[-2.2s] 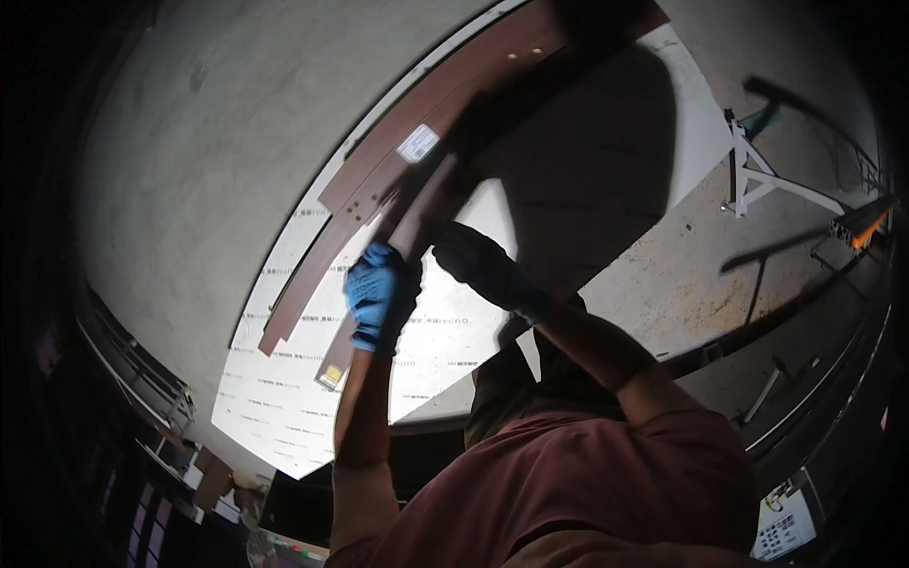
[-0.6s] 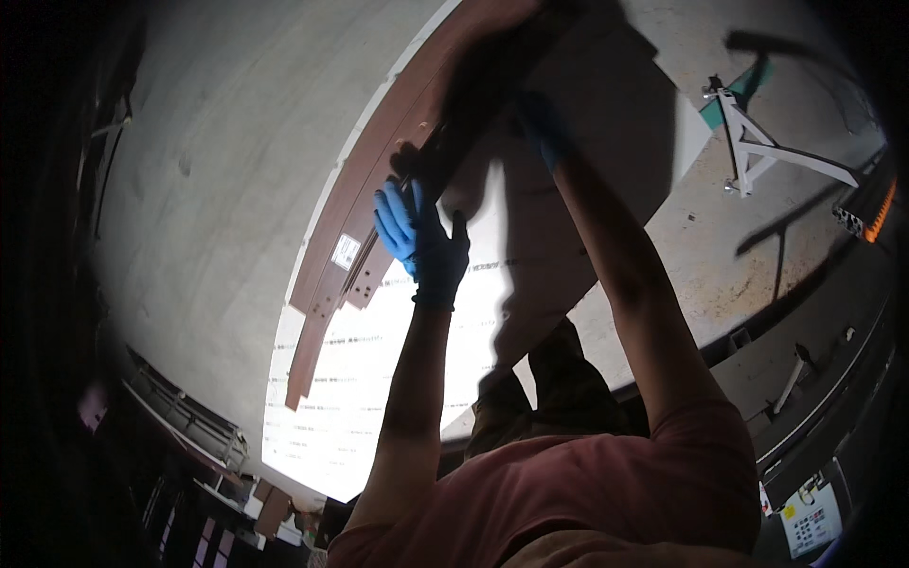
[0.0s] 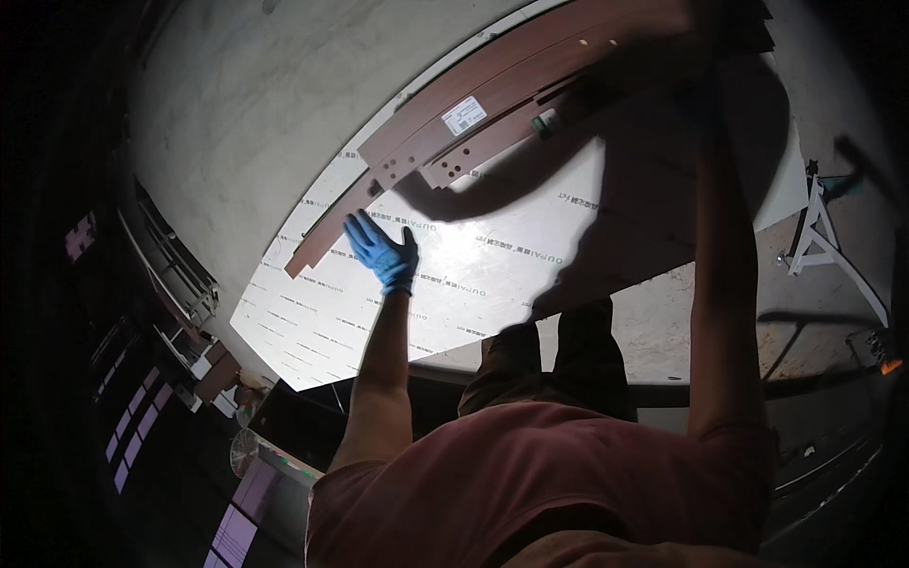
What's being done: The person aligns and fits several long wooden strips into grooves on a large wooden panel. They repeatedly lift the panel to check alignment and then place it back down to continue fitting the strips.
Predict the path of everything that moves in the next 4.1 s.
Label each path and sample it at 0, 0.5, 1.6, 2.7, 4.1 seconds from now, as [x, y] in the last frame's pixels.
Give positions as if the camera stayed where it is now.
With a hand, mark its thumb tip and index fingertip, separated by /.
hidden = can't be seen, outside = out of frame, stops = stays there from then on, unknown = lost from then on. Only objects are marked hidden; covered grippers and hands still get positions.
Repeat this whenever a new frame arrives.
bunch of short brown wooden strips: [334, 224] [344, 213] [371, 277] [585, 222] [634, 95]
left hand: [406, 227]/[363, 209] [369, 201]/[363, 173] [385, 278]/[358, 262] [622, 154]/[603, 114] [579, 8]/outside
right hand: [695, 83]/[687, 87] [638, 226]/[636, 213] [409, 339]/[428, 298] [583, 223]/[589, 212] [652, 79]/[650, 83]

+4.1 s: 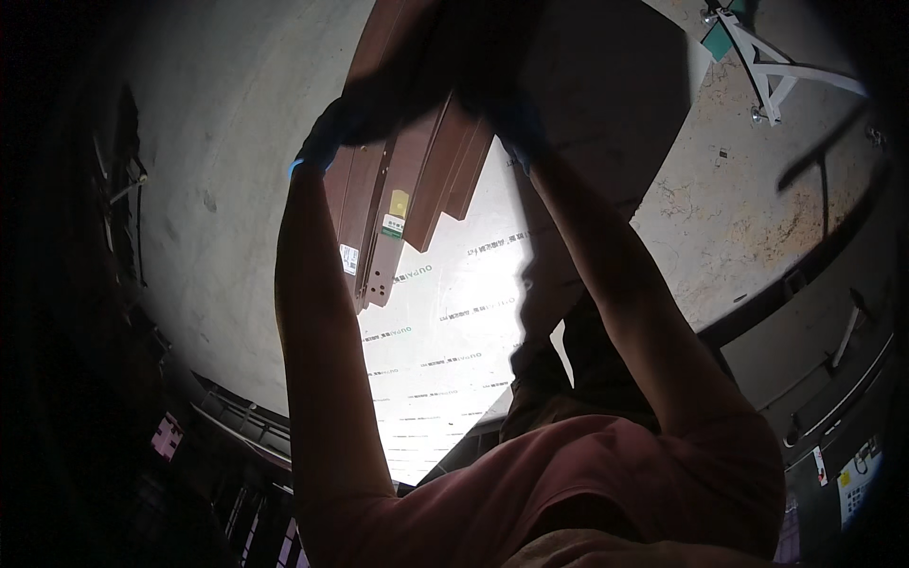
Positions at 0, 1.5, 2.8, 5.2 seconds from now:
bunch of short brown wooden strips: [469, 121] [536, 194] [717, 478] [673, 504]
left hand: [361, 104]/[355, 95] [427, 139]/[381, 100] [527, 354]/[525, 332] [745, 465]/[761, 459]
right hand: [468, 95]/[479, 91] [534, 193]/[554, 171] [698, 488]/[715, 474] [665, 505]/[672, 513]

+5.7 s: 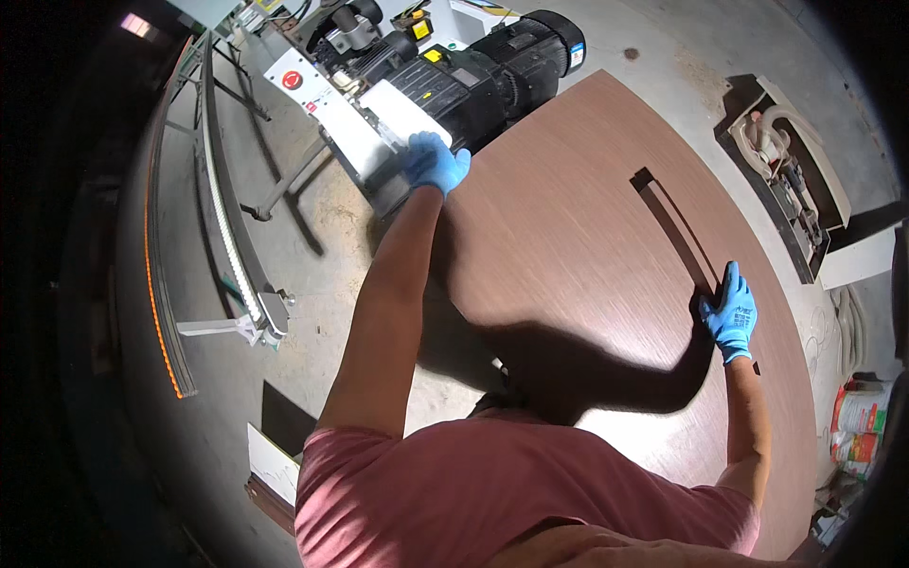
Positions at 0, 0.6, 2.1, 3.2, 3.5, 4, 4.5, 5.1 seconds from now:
bunch of short brown wooden strips: [702, 267] [696, 250] [701, 259] [699, 249] stops
left hand: [464, 157]/[431, 138] [427, 444]/[410, 445] [523, 281]/[492, 242] [502, 277]/[452, 258] stops
right hand: [705, 296]/[733, 261] [708, 283]/[733, 245] [705, 283]/[729, 250] [710, 279]/[734, 243] stops

